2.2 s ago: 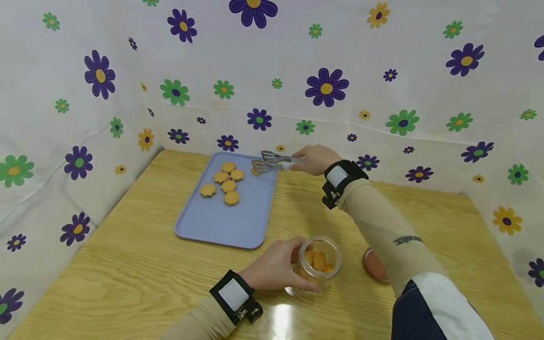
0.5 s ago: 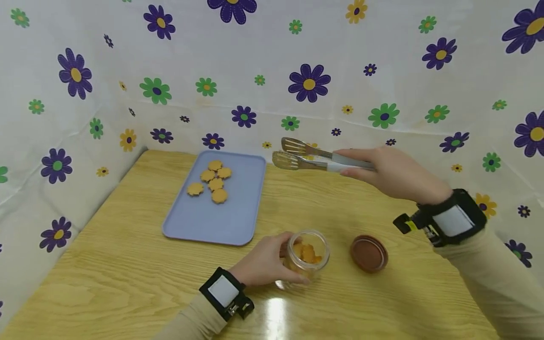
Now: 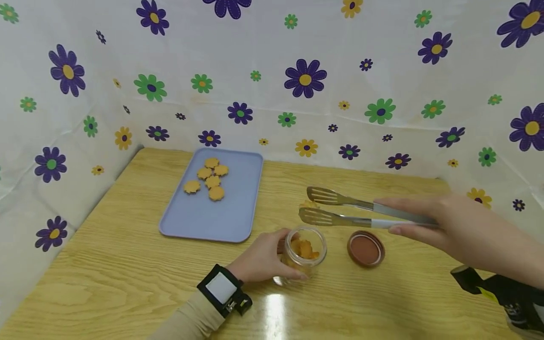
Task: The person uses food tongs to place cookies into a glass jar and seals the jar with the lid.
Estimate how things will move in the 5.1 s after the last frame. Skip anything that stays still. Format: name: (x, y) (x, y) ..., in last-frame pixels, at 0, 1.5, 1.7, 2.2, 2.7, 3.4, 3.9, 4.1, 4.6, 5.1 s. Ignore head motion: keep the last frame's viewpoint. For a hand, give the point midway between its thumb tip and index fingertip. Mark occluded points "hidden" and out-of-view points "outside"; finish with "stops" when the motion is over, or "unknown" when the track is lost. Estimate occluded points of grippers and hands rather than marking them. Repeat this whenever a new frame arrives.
metal food tongs: (361, 212) (356, 238) (340, 218) (277, 186) (243, 178) (237, 189) (258, 181) (284, 173) (359, 206) (355, 236)
flower-shaped cookie: (216, 194) (216, 194) (216, 194) (216, 194) (216, 194) (215, 195) (229, 185) (250, 176) (311, 206) (310, 242)
right hand: (367, 211) (354, 234) (341, 217) (279, 185) (249, 176) (244, 190) (266, 181) (294, 177) (365, 205) (360, 233)

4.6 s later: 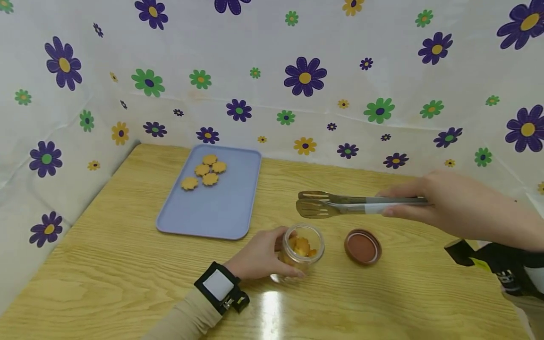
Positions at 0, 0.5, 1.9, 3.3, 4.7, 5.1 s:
metal food tongs: (357, 205) (353, 235) (317, 194) (225, 170) (328, 165) (347, 222)
flower-shaped cookie: (309, 205) (308, 240) hidden hidden hidden hidden
flower-shaped cookie: (210, 178) (210, 178) (210, 178) (208, 176) (278, 161) (297, 219)
right hand: (364, 205) (357, 232) (322, 196) (235, 172) (338, 168) (357, 221)

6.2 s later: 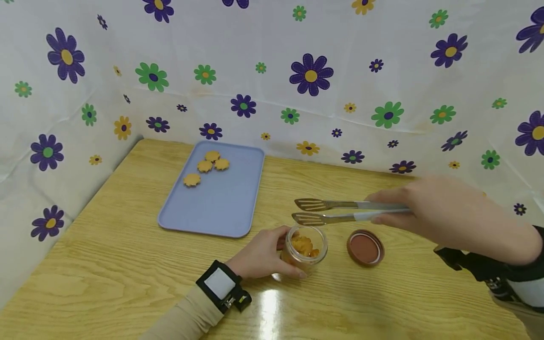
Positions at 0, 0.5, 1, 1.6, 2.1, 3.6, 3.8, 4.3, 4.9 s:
metal food tongs: (348, 212) (283, 157) (244, 161) (238, 161) (239, 161) (352, 233) (351, 232) (353, 224) (288, 173)
flower-shaped cookie: (222, 164) (222, 164) (222, 164) (221, 161) (219, 160) (308, 232) (307, 232) hidden hidden
right hand: (355, 211) (292, 160) (253, 162) (247, 164) (247, 162) (361, 232) (361, 233) (357, 223) (297, 175)

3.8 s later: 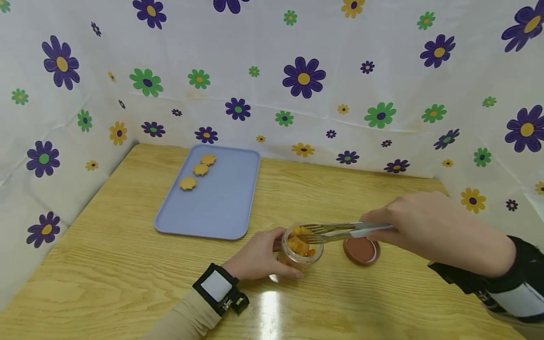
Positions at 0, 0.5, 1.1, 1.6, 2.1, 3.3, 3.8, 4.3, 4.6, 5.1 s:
metal food tongs: (345, 231) (346, 224) (283, 174) (219, 175) (204, 176) (322, 182) (352, 230) (350, 232) (351, 226) (301, 176)
flower-shaped cookie: (188, 183) (188, 183) (188, 183) (188, 183) (188, 183) (279, 183) (307, 234) (303, 238) hidden hidden
right hand: (355, 232) (351, 222) (291, 176) (227, 172) (213, 176) (329, 184) (358, 226) (356, 227) (358, 222) (308, 179)

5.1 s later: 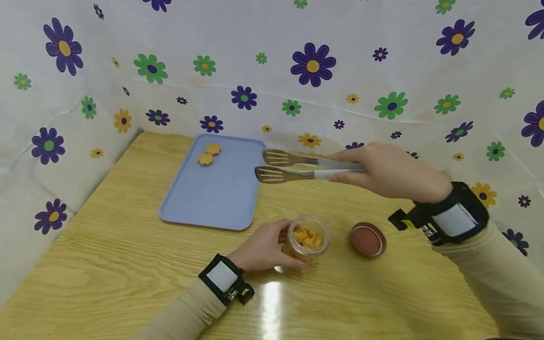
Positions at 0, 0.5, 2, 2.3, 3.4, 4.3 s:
metal food tongs: (309, 168) (238, 157) (230, 152) (261, 149) (351, 225) (321, 179)
flower-shaped cookie: (206, 160) (206, 160) (206, 149) (227, 142) (310, 223) hidden
right hand: (317, 172) (246, 157) (240, 155) (275, 154) (363, 225) (326, 180)

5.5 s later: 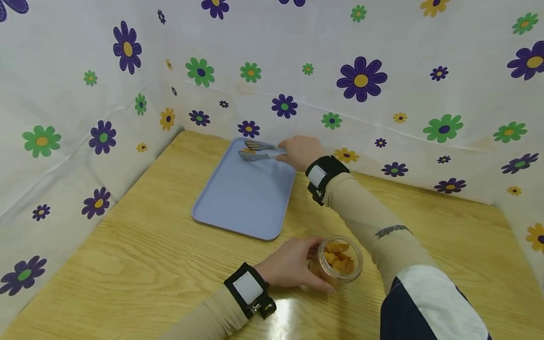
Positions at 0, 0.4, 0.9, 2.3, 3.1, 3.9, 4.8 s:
metal food tongs: (265, 151) (269, 152) (310, 153) (400, 255) (410, 134) (400, 205) (404, 214)
flower-shaped cookie: (249, 151) (254, 151) (281, 150) (349, 249) hidden hidden hidden
right hand: (269, 155) (274, 158) (318, 160) (407, 256) (408, 162) (395, 212) (376, 251)

